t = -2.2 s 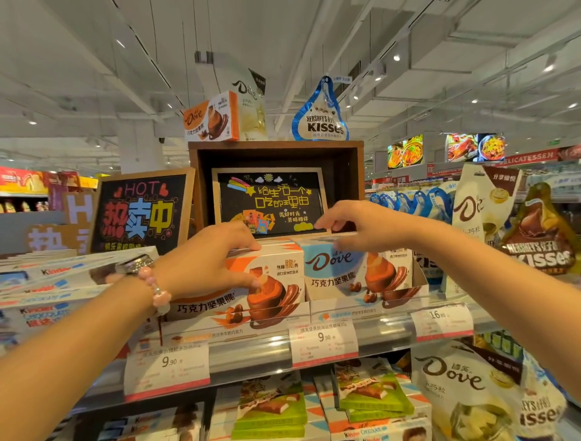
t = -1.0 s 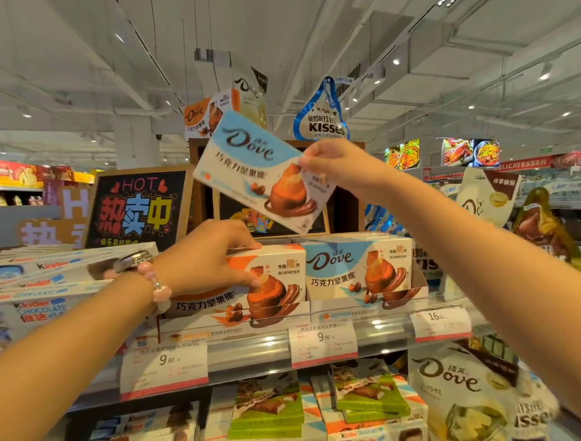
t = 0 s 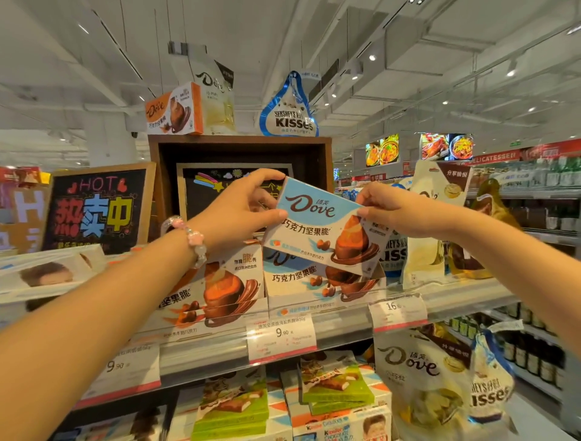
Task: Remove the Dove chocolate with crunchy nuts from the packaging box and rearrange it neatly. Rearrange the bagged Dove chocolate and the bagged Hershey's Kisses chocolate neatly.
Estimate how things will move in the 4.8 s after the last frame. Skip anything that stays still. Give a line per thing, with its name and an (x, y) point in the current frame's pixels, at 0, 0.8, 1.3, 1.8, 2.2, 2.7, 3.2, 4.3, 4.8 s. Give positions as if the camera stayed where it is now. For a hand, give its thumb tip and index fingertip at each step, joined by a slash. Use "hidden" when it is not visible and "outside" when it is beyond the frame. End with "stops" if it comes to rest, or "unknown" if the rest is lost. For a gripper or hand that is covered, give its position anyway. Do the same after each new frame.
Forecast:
blue and white Dove chocolate box: (327, 227) (321, 250) (320, 271) stops
orange and white Dove chocolate box: hidden hidden hidden hidden hidden (283, 180) (182, 197) (200, 246) hidden
left hand: (289, 211)/(290, 177) (279, 247)/(276, 215) (279, 245)/(285, 239) (280, 247)/(284, 240) (250, 262)/(244, 219) (193, 269)/(196, 240) (185, 272)/(194, 248) (190, 268)/(197, 251) (284, 219)/(277, 211)
right hand: (356, 207)/(357, 209) (340, 216)/(339, 215) (330, 236)/(329, 235) (303, 229)/(303, 234) (302, 227)/(303, 235) (284, 146)/(284, 153) (191, 164)/(192, 177) (194, 236)/(222, 252) (341, 186)/(329, 174)

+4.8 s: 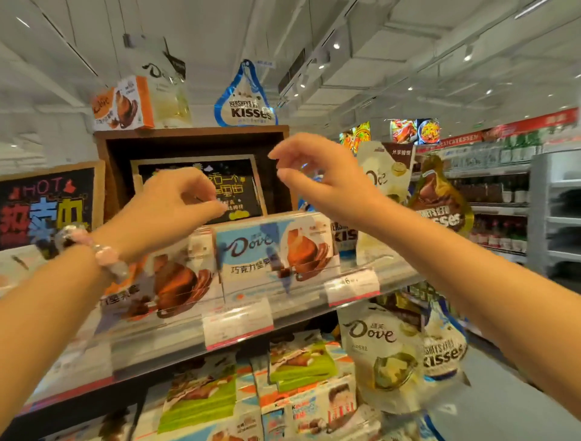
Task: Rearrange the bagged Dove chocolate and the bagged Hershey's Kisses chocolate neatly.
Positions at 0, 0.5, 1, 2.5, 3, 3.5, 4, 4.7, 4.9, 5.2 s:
white Dove chocolate pouch: (385, 195) (399, 199) (382, 199) (435, 397) (390, 393) (357, 399) (348, 412) (424, 419) (416, 437) (394, 412)
brown Hershey's Kisses bag: (438, 202) (443, 209) (428, 211) (451, 306) (455, 359) (411, 348) (405, 364) (466, 345) (427, 352) (455, 356)
white Dove chocolate pouch: (383, 350) (383, 350) (383, 350) (383, 350) (383, 350) (388, 354) (490, 373) outside outside (531, 439)
left hand: (230, 205)/(223, 198) (389, 192)/(362, 165) (383, 203)/(367, 192) (416, 376)/(415, 358) (368, 368)/(368, 354) (338, 379)/(334, 366) (337, 396)/(319, 373) (432, 403)/(393, 379) (403, 418)/(394, 390) (383, 412)/(386, 390)
right hand: (279, 168)/(268, 157) (452, 190)/(452, 166) (446, 192)/(439, 190) (454, 346)/(465, 343) (438, 333)/(434, 309) (412, 336)/(399, 338) (464, 297)/(473, 337) (450, 392)/(488, 411) (451, 392)/(453, 412) (461, 365)/(478, 392)

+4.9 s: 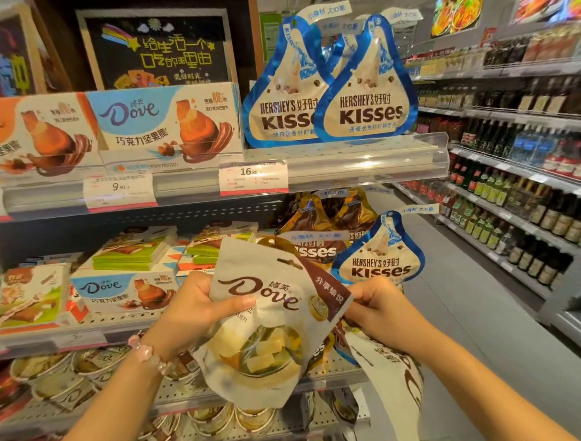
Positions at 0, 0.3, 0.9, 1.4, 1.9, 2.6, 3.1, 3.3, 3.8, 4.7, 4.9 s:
white Dove chocolate pouch: (268, 320) (262, 298) (248, 290) (248, 289) (247, 289) (247, 291) (245, 285) (254, 265) (274, 212) (272, 211) (271, 207)
brown Hershey's Kisses bag: (286, 253) (325, 260) (319, 246) (313, 245) (320, 258) stops
white Dove chocolate pouch: (389, 377) (398, 352) (348, 333) (356, 330) (405, 316) (424, 306) (472, 288) (474, 268) (425, 155) (364, 138) (362, 137)
blue Hershey's Kisses bag: (381, 255) (381, 255) (381, 255) (381, 255) (381, 255) (380, 258) (410, 243) (405, 213) (349, 96) (297, 101) (296, 102)
left hand: (255, 303)/(263, 281) (246, 295)/(256, 279) (245, 281)/(247, 267) (245, 280)/(250, 254) (246, 280)/(247, 261) (245, 282)/(246, 265) (245, 274)/(249, 249) (248, 254)/(241, 235) (270, 198)/(249, 205) (266, 199)/(246, 193) (266, 191)/(261, 165)
right hand: (325, 296)/(327, 313) (362, 278)/(364, 304) (346, 273)/(352, 298) (333, 270)/(335, 286) (394, 250)/(421, 231) (403, 246)/(411, 251) (441, 217)/(451, 231) (441, 187)/(450, 206) (386, 48)/(405, 72) (332, 59)/(334, 76) (344, 37)/(354, 57)

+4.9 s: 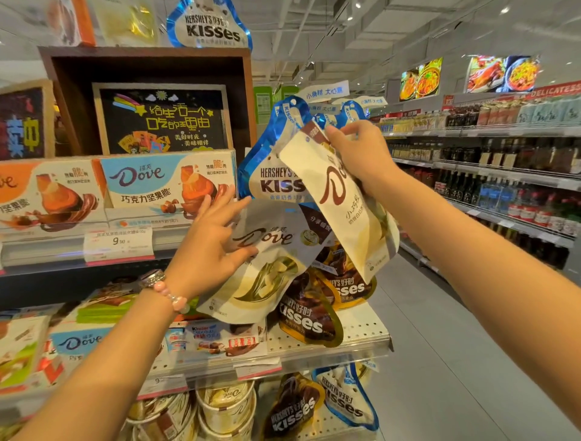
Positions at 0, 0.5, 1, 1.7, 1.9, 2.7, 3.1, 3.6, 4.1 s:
white Dove chocolate pouch: (263, 259) (259, 290) (236, 321) (250, 351) (214, 352) (203, 360) (201, 365) (218, 359) (233, 346)
white Dove chocolate pouch: (343, 200) (365, 287) (353, 307) (290, 325) (270, 331) hidden hidden hidden hidden
blue Hershey's Kisses bag: (286, 166) (296, 178) stops
brown Hershey's Kisses bag: (293, 407) (293, 407) (293, 407) (293, 407) (293, 407) (289, 410) (291, 406) (346, 349) (358, 310)
left hand: (259, 245)/(254, 221) (243, 282)/(245, 264) (225, 307)/(221, 285) (241, 342)/(234, 321) (208, 349)/(203, 322) (185, 355)/(189, 336) (186, 357)/(195, 345) (207, 345)/(201, 356) (220, 332)/(220, 326)
right hand: (326, 121)/(334, 134) (362, 218)/(369, 237) (397, 252)/(385, 268) (320, 315)/(303, 327) (315, 384)/(308, 391) (295, 394)/(299, 386) (299, 388)/(299, 390) (358, 321)/(363, 333) (359, 278)/(359, 280)

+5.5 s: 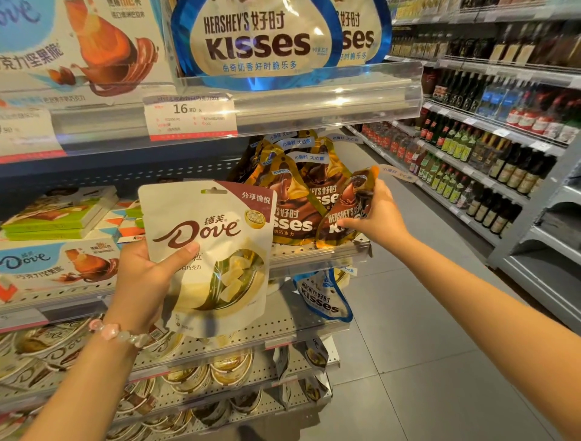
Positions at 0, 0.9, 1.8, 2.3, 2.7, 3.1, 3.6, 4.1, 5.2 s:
white Dove chocolate pouch: (213, 257) (224, 259) (220, 261) (216, 264) (207, 268) (171, 253) (133, 196) (127, 191) (195, 202)
brown Hershey's Kisses bag: (350, 212) (358, 212) (360, 206) stops
blue Hershey's Kisses bag: (322, 294) (322, 294) (322, 294) (322, 293) (314, 302) (305, 247) (271, 8) outside (338, 7)
left hand: (196, 246)/(191, 230) (207, 248)/(204, 231) (213, 250)/(207, 247) (202, 255)/(202, 247) (193, 258)/(189, 246) (152, 234)/(144, 217) (98, 172)/(92, 152) (90, 162)/(80, 140) (170, 181)/(165, 163)
right hand: (335, 220)/(362, 183) (343, 226)/(387, 179) (332, 291)/(342, 287) (327, 285)/(332, 285) (327, 287)/(326, 292) (321, 221)/(331, 235) outside outside outside

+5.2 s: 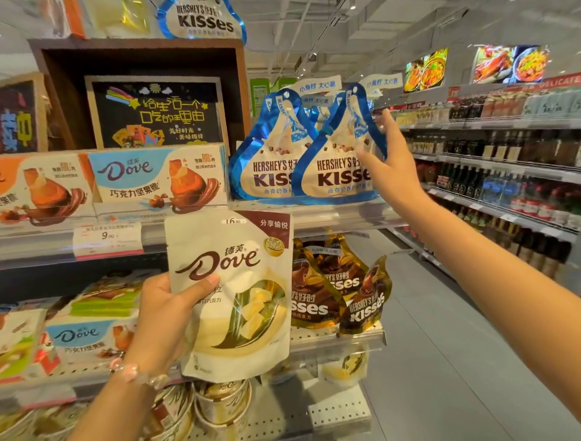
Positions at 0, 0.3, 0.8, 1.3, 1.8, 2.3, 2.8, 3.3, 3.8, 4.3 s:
white Dove chocolate pouch: (233, 293) (242, 307) (282, 337) (275, 389) (291, 396) (289, 390) (289, 389) (288, 394) stops
white Dove chocolate pouch: hidden hidden hidden (339, 372) (355, 392) (340, 383) stops
blue Hershey's Kisses bag: (343, 153) (343, 165) stops
left hand: (218, 277)/(216, 263) (227, 290)/(225, 274) (271, 326)/(272, 313) (269, 381)/(284, 371) (280, 401)/(291, 388) (279, 396)/(287, 384) (277, 399)/(281, 390) (275, 405)/(269, 392) (225, 362)/(228, 359) (119, 276)/(93, 288)
right hand: (358, 147)/(386, 111) (352, 212)/(350, 203) (311, 321)/(304, 316) (359, 353)/(359, 356) (367, 373)/(369, 384) (356, 367)/(354, 374) (356, 374)/(357, 370) (360, 381)/(376, 367) (293, 373)/(290, 373) (214, 273)/(234, 256)

